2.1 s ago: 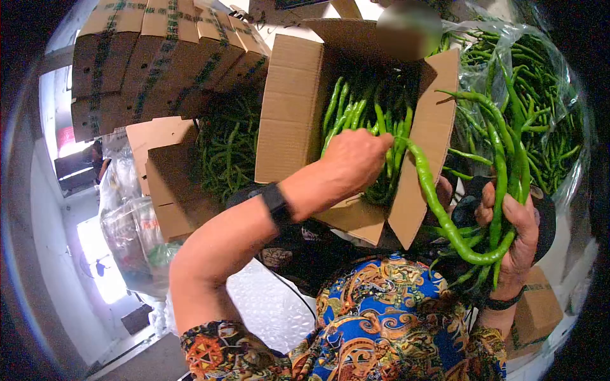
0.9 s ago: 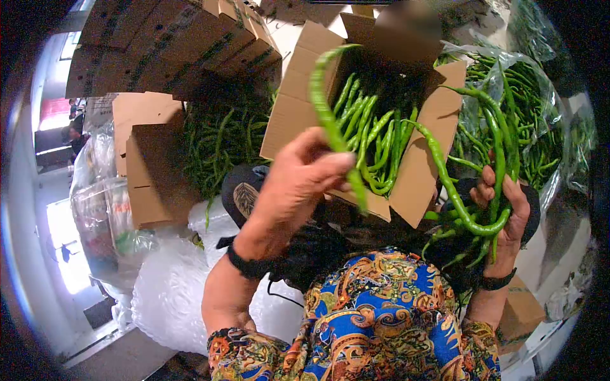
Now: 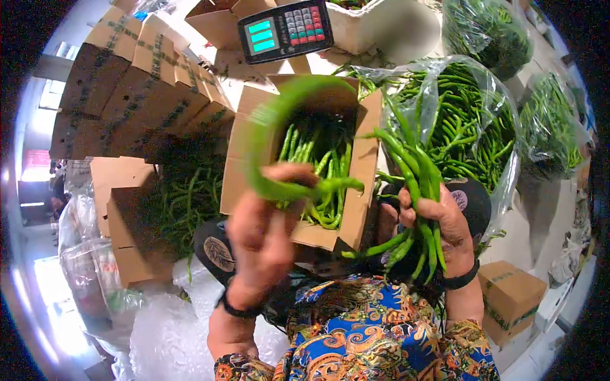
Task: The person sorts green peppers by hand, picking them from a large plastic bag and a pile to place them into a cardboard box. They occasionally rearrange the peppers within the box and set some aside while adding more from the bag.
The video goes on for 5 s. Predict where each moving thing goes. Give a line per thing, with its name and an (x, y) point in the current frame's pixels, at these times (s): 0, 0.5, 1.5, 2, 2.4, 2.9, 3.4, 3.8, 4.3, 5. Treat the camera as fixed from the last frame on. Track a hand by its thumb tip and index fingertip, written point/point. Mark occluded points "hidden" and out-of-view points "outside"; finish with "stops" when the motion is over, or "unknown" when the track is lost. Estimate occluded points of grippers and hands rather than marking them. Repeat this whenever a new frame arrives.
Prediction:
long U-shaped green pepper: (259, 138) (282, 141) (295, 149) hidden hidden hidden hidden hidden hidden hidden
long green pepper: hidden hidden hidden hidden hidden (345, 201) (290, 163) hidden hidden (301, 169)
thin bent green pepper: hidden hidden hidden hidden hidden (394, 143) (399, 139) (396, 150) (331, 142) (157, 192)
left hand: (296, 192)/(305, 168) (279, 134)/(288, 125) (297, 135)/(289, 125) (287, 136)/(287, 132) (348, 143)/(343, 141) (352, 172)/(359, 170) (293, 123)/(297, 120) (370, 148)/(369, 117) (293, 162)/(292, 159) (157, 212)/(153, 199)
right hand: (421, 206)/(405, 178) (426, 195)/(408, 177) (421, 202)/(404, 175) (416, 201)/(402, 174) (420, 205)/(404, 180) (428, 185)/(410, 171) (440, 172)/(405, 165) (436, 180)/(399, 173) (445, 185)/(407, 173) (427, 178)/(405, 166)

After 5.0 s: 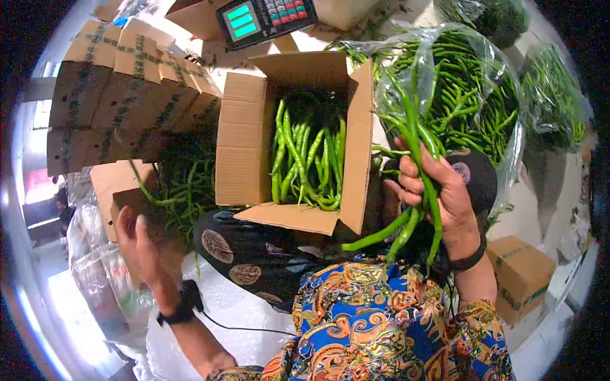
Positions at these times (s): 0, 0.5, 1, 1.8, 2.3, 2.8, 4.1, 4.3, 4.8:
bunch of green peppers: (422, 171) (426, 187) (406, 197) (422, 196) (418, 195) (415, 188) (409, 186) (406, 183) (399, 199)
long green pepper: hidden (420, 201) (400, 192) (377, 181) (285, 161) (290, 151) hidden hidden hidden
long slender green pepper: hidden hidden hidden hidden hidden hidden (406, 166) (397, 167) (333, 162)
hooked green pepper: hidden hidden hidden hidden hidden hidden (419, 185) (414, 189) (405, 202)
left hand: (150, 213)/(145, 201) (384, 246)/(389, 219) (350, 255)/(357, 232) (359, 237)/(361, 221) (288, 188)/(292, 182) (309, 176)/(296, 168) (394, 210)/(386, 187) (387, 209)/(384, 192) (337, 177)/(343, 169)
right hand: (426, 153)/(401, 140) (433, 171)/(410, 142) (410, 187)/(387, 173) (411, 192)/(394, 172) (408, 184)/(390, 171) (405, 182)/(390, 168) (392, 181)/(379, 164) (388, 183)/(374, 166) (392, 173)/(376, 173)

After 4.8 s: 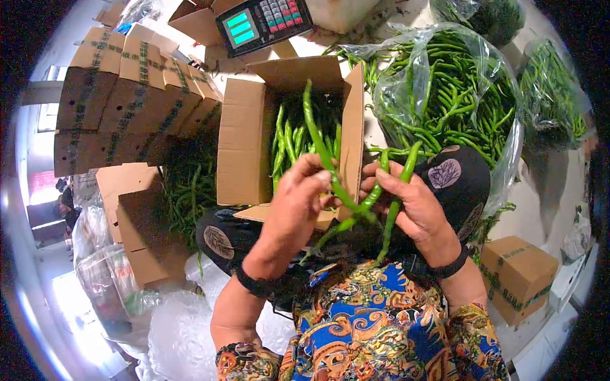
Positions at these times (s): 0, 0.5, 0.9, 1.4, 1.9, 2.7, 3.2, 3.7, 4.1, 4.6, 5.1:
long green pepper with bent tip: (367, 203) (384, 217) (380, 219) (382, 216) (327, 187) (308, 151) (302, 156) (311, 159) (310, 162) hidden hidden
hooked green pepper: (397, 198) (403, 199) (399, 199) (400, 200) (414, 196) (406, 189) (408, 189) (399, 187) (396, 184) (344, 171) (255, 190)
left hand: (328, 174)/(335, 167) (324, 152)/(325, 150) (331, 164)/(334, 162) (322, 155)/(316, 143) (334, 200)/(341, 184) (312, 156)/(301, 149) (308, 147)/(296, 148) (319, 158)/(306, 154) (312, 166)/(298, 157) (358, 197)/(353, 180) (242, 159)/(254, 138)
right hand: (384, 170)/(368, 171) (397, 156)/(381, 157) (387, 160)/(373, 162) (391, 158)/(376, 158) (406, 156)/(379, 140) (394, 156)/(376, 148) (392, 156)/(376, 149) (384, 158)/(369, 153) (379, 161)/(366, 157) (363, 156)/(337, 154) (376, 170)/(363, 167)

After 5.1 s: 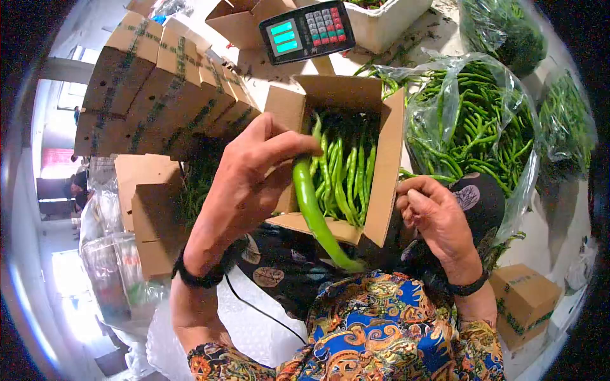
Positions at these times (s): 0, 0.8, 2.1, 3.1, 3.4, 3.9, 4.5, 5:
hooked green pepper: (307, 200) (331, 204) hidden hidden hidden hidden hidden hidden
small handful of green peppers: hidden hidden hidden (517, 127) (555, 151) hidden hidden hidden
bunch of green peppers: hidden hidden hidden hidden hidden (463, 217) (526, 218) (576, 230)
left hand: (296, 168)/(313, 150) (323, 175)/(340, 168) (340, 163)/(351, 143) (397, 200)/(397, 188) (398, 199)/(393, 188) (397, 208)/(396, 197) (398, 222)/(398, 212) (464, 242)/(471, 227)
right hand: (414, 193)/(401, 188) (390, 218)/(384, 205) (516, 196)/(514, 192) (510, 130)/(511, 126) (548, 132)/(547, 127) (447, 222)/(458, 217) (532, 208)/(529, 198) unknown

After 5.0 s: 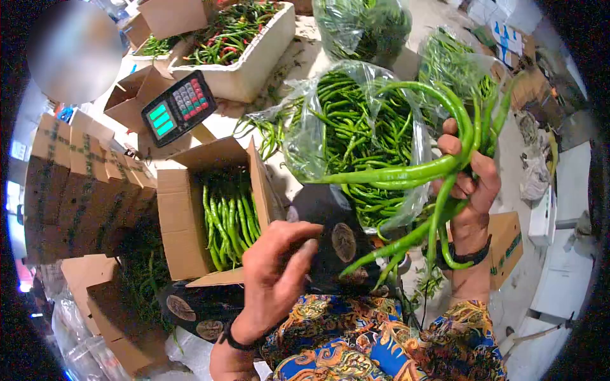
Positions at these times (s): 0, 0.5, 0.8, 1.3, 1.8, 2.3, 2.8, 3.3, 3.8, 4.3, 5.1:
bunch of green peppers: (457, 167) (341, 214) (335, 217) (320, 218) (306, 227) (274, 245) (286, 243) (295, 245) (302, 233) (288, 235) (303, 233)
long curved green pepper: (434, 169) (324, 215) (270, 244) (220, 226) (221, 232) stops
hooked green pepper: hidden hidden hidden (307, 176) (273, 217) (224, 212) (108, 294) hidden hidden hidden hidden
wavy green pepper: hidden hidden hidden hidden hidden hidden (265, 223) (247, 242) (224, 238) (252, 253) (215, 228)
left hand: (311, 245)/(313, 230) (271, 258)/(266, 240) (216, 254)/(214, 237) (201, 234)/(210, 219) (273, 244)/(284, 231) (246, 243)/(253, 233) (113, 310)/(106, 297) (236, 264)/(244, 255) (219, 260)/(229, 250) (246, 272)/(247, 261) (219, 242)/(224, 245)
right hand: (477, 153)/(447, 124) (344, 216)/(311, 189) (331, 187)/(317, 178) (321, 185)/(301, 178) (287, 205)/(278, 200) (255, 257)/(252, 239) (268, 225)/(257, 227) (269, 215)/(266, 216) (281, 218)/(264, 213) (260, 217)/(258, 216) (283, 204)/(269, 213)

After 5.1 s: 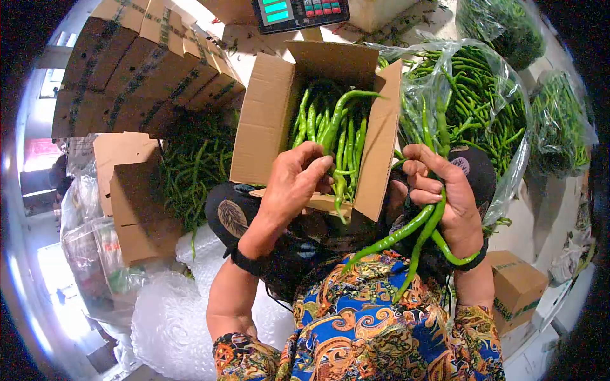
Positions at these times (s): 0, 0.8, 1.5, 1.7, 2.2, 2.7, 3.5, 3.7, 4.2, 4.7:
bunch of green peppers: (435, 190) (419, 186) (372, 168) (363, 172) (359, 168) (282, 146) (248, 153) (249, 151) (265, 150) (322, 146)
crooked green pepper: hidden hidden (396, 176) (392, 175) (379, 178) (364, 130) (346, 147) (343, 156) (342, 159) hidden
left hand: (330, 157)/(330, 162) (419, 222)/(414, 202) (391, 180)/(387, 160) (387, 173)/(386, 159) (380, 180)/(381, 162) (298, 138)/(302, 131) (250, 133)/(253, 123) (254, 135)/(259, 124) (268, 131)/(277, 122) (333, 134)/(345, 132)
right hand: (429, 149)/(407, 150) (425, 130)/(404, 130) (404, 149)/(391, 142) (400, 148)/(385, 142) (382, 153)/(364, 148) (372, 110)/(368, 114) (339, 150)/(354, 139) (332, 142)/(347, 134) (336, 161)/(348, 146) (318, 126)/(321, 133)

